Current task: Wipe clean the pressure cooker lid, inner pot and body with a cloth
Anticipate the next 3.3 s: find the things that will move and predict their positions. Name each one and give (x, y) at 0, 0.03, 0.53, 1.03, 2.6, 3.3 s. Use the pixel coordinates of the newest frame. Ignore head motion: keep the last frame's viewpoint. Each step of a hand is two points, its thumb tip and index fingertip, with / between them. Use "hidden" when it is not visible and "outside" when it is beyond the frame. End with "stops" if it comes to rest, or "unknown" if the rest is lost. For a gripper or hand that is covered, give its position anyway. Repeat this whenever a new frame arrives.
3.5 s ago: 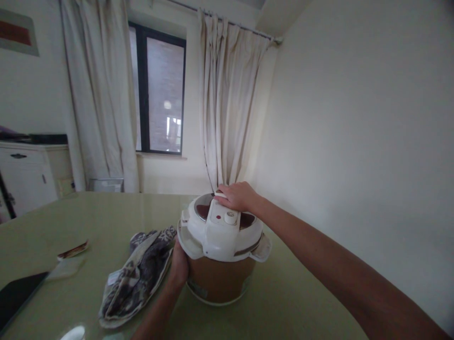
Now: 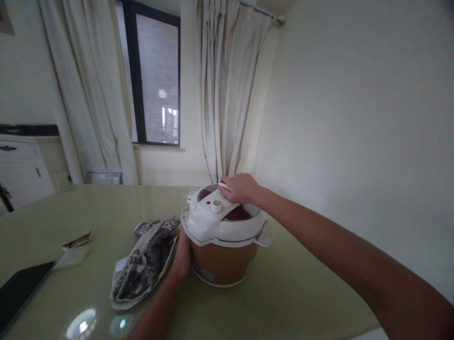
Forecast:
brown pressure cooker body: (223, 259) (223, 259) (222, 259) (222, 260) (251, 211) (249, 210)
white and maroon cooker lid: (223, 212) (223, 211) (223, 212) (222, 210) (252, 183) (253, 183)
left hand: (186, 225)/(194, 216) (186, 225)/(194, 216) (186, 225)/(195, 215) (186, 230)/(183, 216) (235, 230)/(229, 209) (211, 256)/(215, 245)
right hand: (218, 187)/(224, 183) (218, 187)/(224, 183) (218, 187)/(223, 184) (294, 202)/(276, 194) (260, 227)/(264, 217) (258, 231)/(256, 236)

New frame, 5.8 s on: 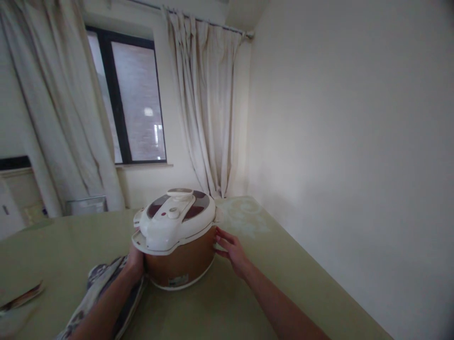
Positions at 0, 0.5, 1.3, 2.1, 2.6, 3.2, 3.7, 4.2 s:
brown pressure cooker body: (179, 263) (176, 264) (171, 266) (165, 269) (169, 266) (169, 267) (168, 263) (170, 262)
white and maroon cooker lid: (178, 214) (172, 216) (163, 220) (160, 220) (160, 220) (163, 220) (165, 203) (224, 187)
right hand: (217, 236)/(215, 227) (221, 209)/(216, 212) (154, 197)/(168, 193) (166, 191)/(168, 193) (162, 198)/(165, 193) (162, 196)/(165, 192) (162, 180)/(169, 179) (224, 171)/(230, 169)

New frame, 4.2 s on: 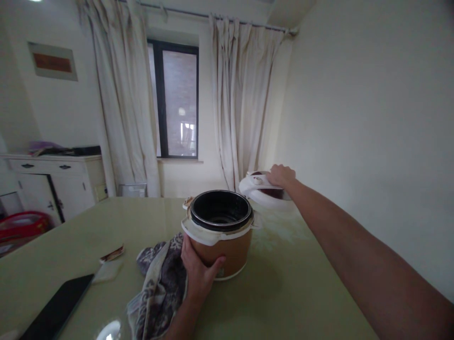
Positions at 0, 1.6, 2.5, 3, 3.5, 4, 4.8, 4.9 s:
white and maroon cooker lid: (267, 189) (296, 245) (217, 211) stops
gray patterned cloth: (158, 284) (165, 264) (164, 261) (165, 262) (165, 260) (163, 267) (287, 212) (262, 209)
left hand: (219, 252)/(185, 234) (174, 276)/(169, 262) (175, 276)/(172, 260) (175, 276)/(171, 260) (176, 276)/(171, 261) (168, 274)/(165, 265) (201, 219)/(182, 203) (198, 217)/(188, 206)
right hand: (268, 173)/(272, 172) (287, 220)/(288, 218) (209, 188)/(213, 186) (211, 187)/(213, 186) (213, 188)/(213, 189) (209, 192)/(215, 185) (277, 217)/(289, 199) (251, 204)/(254, 189)

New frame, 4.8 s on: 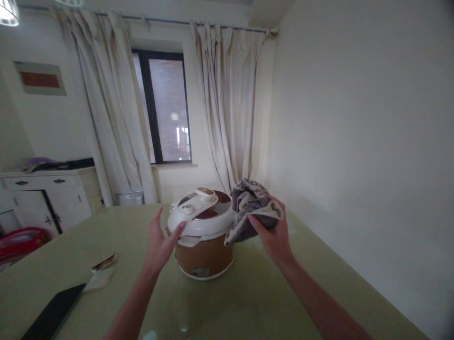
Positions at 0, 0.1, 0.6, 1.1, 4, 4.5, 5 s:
brown pressure cooker body: (205, 256) (205, 256) (205, 256) (214, 266) (208, 270) (206, 274) (206, 268)
white and maroon cooker lid: (201, 212) (201, 214) (205, 216) (207, 219) (206, 224) stops
gray patterned cloth: (252, 210) (233, 209) (238, 203) hidden (240, 231) (228, 233) (238, 280)
left hand: (183, 222)/(166, 209) (181, 220)/(174, 211) (208, 242)/(179, 220) (203, 253)/(181, 228) (173, 252)/(182, 242) stops
right hand: (251, 215)/(264, 197) (230, 204)/(234, 190) (231, 192)/(234, 190) unknown

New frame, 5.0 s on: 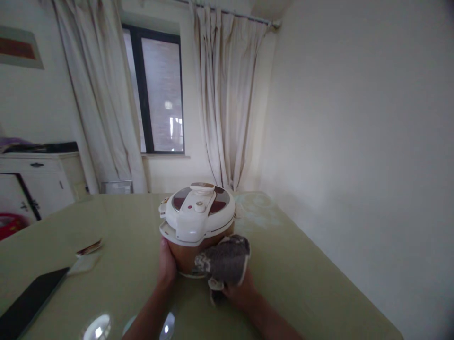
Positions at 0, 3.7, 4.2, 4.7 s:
brown pressure cooker body: (194, 253) (213, 237) stops
gray patterned cloth: (223, 263) (198, 266) (182, 247) (164, 226)
left hand: (163, 237)/(172, 229) (202, 277)/(195, 266) unknown
right hand: (215, 278)/(208, 259) (190, 185)/(192, 187) (191, 185)/(193, 186) (190, 184)/(194, 180)

